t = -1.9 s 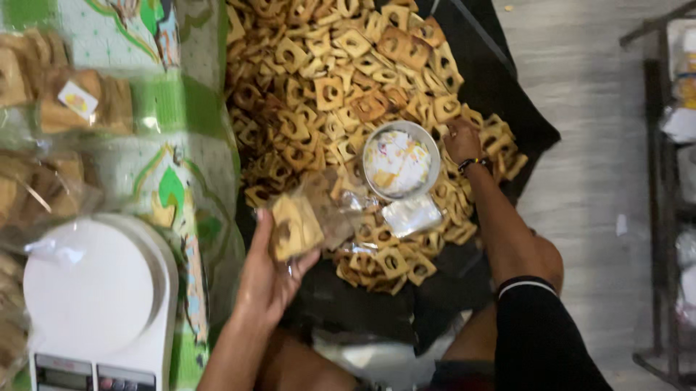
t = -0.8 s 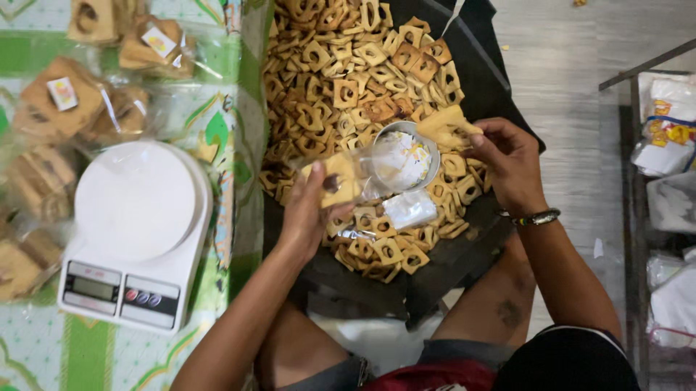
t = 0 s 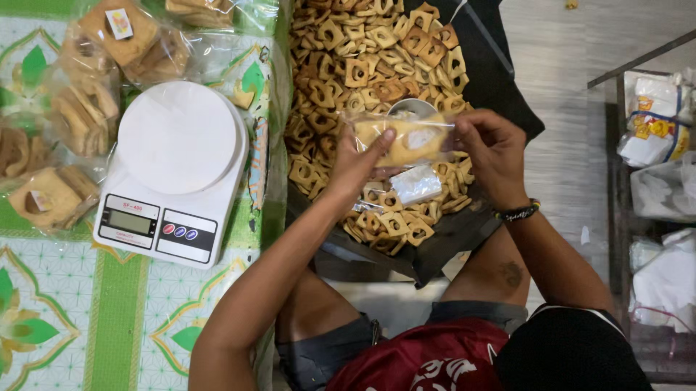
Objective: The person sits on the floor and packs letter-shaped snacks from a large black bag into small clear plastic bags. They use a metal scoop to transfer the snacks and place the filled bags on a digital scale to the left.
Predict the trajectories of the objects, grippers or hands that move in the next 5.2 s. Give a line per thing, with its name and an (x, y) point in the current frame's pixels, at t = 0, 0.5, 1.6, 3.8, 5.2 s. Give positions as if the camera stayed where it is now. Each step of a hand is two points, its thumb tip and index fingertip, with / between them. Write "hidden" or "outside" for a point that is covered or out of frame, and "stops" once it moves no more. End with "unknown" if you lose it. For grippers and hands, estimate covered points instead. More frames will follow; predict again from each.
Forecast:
clear plastic snack bag: (398, 140) (388, 131) (356, 118) (154, 54) (25, 129)
clear plastic snack bag: (368, 204) (368, 204) (368, 204) (368, 204) (362, 190)
square snacks with holes: (419, 141) (400, 131) hidden hidden hidden
left hand: (389, 132)/(371, 120) (383, 122)/(366, 113) (346, 108)/(337, 112) (324, 99)/(359, 99) (372, 125)/(360, 108)
right hand: (452, 130)/(452, 123) (432, 135)/(434, 134) (434, 106)/(435, 108) (192, 30)/(203, 32) (370, 183)/(369, 183)

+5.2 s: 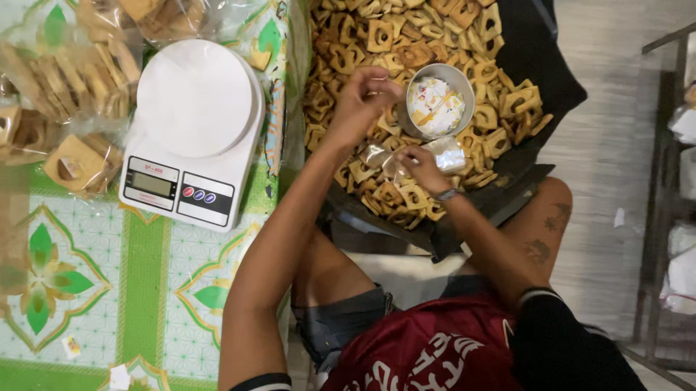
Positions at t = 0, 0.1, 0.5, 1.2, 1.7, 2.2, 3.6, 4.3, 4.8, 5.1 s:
clear plastic snack bag: (383, 160) (407, 171) (399, 173) (420, 161) (407, 178) (429, 119) (395, 64) (393, 60) (400, 65) (402, 66)
left hand: (396, 89)/(384, 71) (415, 130)/(402, 81) (406, 142)/(407, 114) (420, 129)/(418, 125) (422, 132)/(421, 129) (405, 99)/(406, 82) (373, 60)/(374, 68) (376, 59)/(377, 67) (381, 64)/(379, 69) (381, 64)/(380, 69)
right hand: (392, 153)/(390, 154) (419, 149)/(409, 150) (468, 146)/(444, 142) (451, 142)/(441, 145) (442, 149)/(428, 153) (469, 116)/(453, 124) (386, 165)/(394, 156) (368, 141)/(376, 142) (356, 164)/(368, 144) (351, 168)/(360, 161)

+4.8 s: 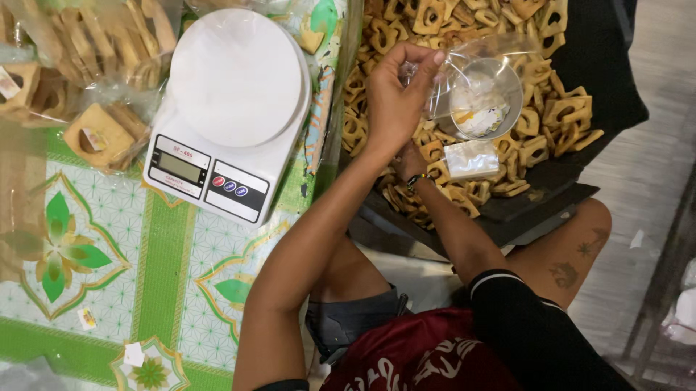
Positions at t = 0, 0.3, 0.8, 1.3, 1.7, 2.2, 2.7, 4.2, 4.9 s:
clear plastic snack bag: (478, 72) (479, 70) (469, 79) (466, 75) (468, 99) (478, 114) (465, 77) (440, 46) (451, 68)
square snacks with holes: hidden hidden (422, 173) (467, 132) (518, 117) (494, 119) (470, 85) (415, 58) (438, 71)
left hand: (440, 56)/(436, 61) (440, 55)/(436, 60) (438, 57)/(430, 65) (435, 49)/(429, 56) (444, 67)/(441, 72) (472, 98)/(459, 66) (435, 63)/(454, 67) (390, 48)/(401, 47) (424, 50)/(432, 50)
right hand: (381, 151)/(397, 131) (375, 155)/(386, 149) (416, 172)/(419, 147) (467, 147)/(480, 118) (533, 132)/(541, 95) (527, 119)/(530, 102) (516, 67)/(531, 65) (376, 145)/(372, 135) (541, 84)/(560, 53)

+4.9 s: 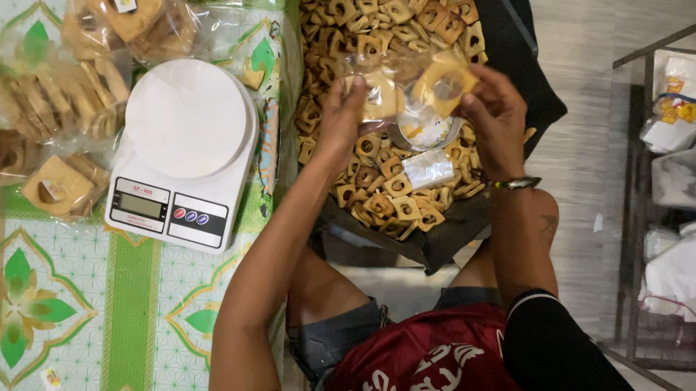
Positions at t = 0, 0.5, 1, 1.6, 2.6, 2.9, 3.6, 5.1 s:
clear plastic snack bag: (386, 91) (405, 106) (403, 96) (424, 112) (373, 72) (369, 72) (364, 73) (368, 79)
square snacks with holes: (444, 86) (421, 107) (386, 101) (418, 115) (358, 76) (347, 85) (344, 80) (354, 89)
left hand: (359, 79)/(368, 79) (388, 88)/(390, 82) (373, 74)/(384, 78) (417, 129)/(413, 90) (336, 63)/(330, 67) (322, 75)/(343, 80) (323, 68)/(331, 76) (333, 76)/(343, 85)
right hand: (462, 95)/(472, 68) (447, 98)/(448, 97) (436, 93)/(444, 99) (448, 70)/(448, 88) (382, 146)/(377, 127) (332, 171)/(327, 165) (385, 197)/(378, 188) (370, 151)/(368, 145)

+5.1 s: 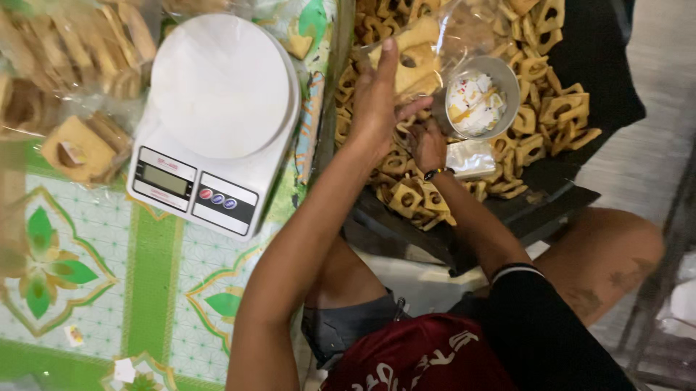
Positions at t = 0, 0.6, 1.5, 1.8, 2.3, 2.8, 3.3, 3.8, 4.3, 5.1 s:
clear plastic snack bag: (426, 50) (432, 54) (440, 58) (434, 55) (448, 74) (476, 98) (477, 99) (501, 91) stops
square snacks with holes: (408, 60) (408, 60) (418, 67) (413, 63) (424, 76) (441, 94) (442, 97) (462, 88) (464, 97) (467, 96)
square snacks with holes: hidden hidden hidden hidden (577, 96) (520, 99) (494, 98) (519, 92) (526, 96) (528, 90)
left hand: (388, 43)/(394, 52) (390, 40)/(399, 49) (400, 44)/(404, 48) (395, 43)/(391, 49) (416, 50)/(430, 58) (456, 80)/(440, 62) (466, 80)/(451, 75) (446, 72)/(469, 43) (435, 77)/(463, 54) (443, 70)/(466, 65)
right hand: (408, 129)/(407, 121) (414, 173)/(406, 163) (407, 135)/(422, 112) (413, 127)/(414, 121) (580, 108)/(578, 93) (548, 103)/(558, 94) (529, 97)/(533, 99) (559, 87)/(558, 85) (579, 81)/(577, 77) (575, 79)/(580, 85)

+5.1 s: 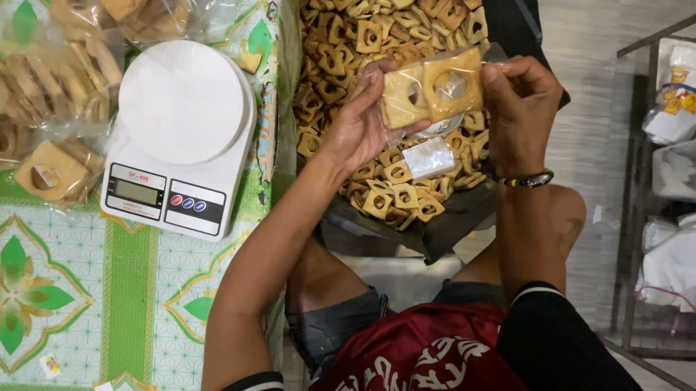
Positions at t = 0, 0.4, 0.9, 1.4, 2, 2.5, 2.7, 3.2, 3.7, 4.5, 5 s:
clear plastic snack bag: (435, 89) (425, 87) (418, 92) (419, 85) (424, 86) (412, 86) (417, 79) (425, 89) (409, 70) (404, 64) (398, 67)
square snacks with holes: (405, 96) (392, 91) (385, 98) (388, 94) (390, 93) (376, 88) (381, 77) (392, 98) hidden hidden hidden
square snacks with holes: (452, 84) (440, 83) (433, 90) (437, 80) (435, 86) (423, 85) (428, 80) (439, 86) (394, 82) (398, 76) (397, 77)
left hand: (379, 75)/(398, 70) (367, 67)/(403, 60) (383, 72)/(380, 69) (385, 70)/(385, 68) (377, 68)/(360, 67) (378, 67)/(365, 50) (399, 95)/(357, 35) (410, 130)/(392, 72) (418, 105)/(374, 74) (374, 71)/(387, 66) (406, 95)/(381, 67)
right hand: (488, 71)/(494, 75) (482, 85)/(477, 85) (457, 96)/(449, 93) (456, 74)/(457, 72) (465, 79)/(468, 82) (464, 80)/(461, 83) (477, 65)/(474, 70) (473, 73)/(470, 83) (397, 181)/(400, 179) (372, 148)/(373, 137) (402, 168)/(401, 147)

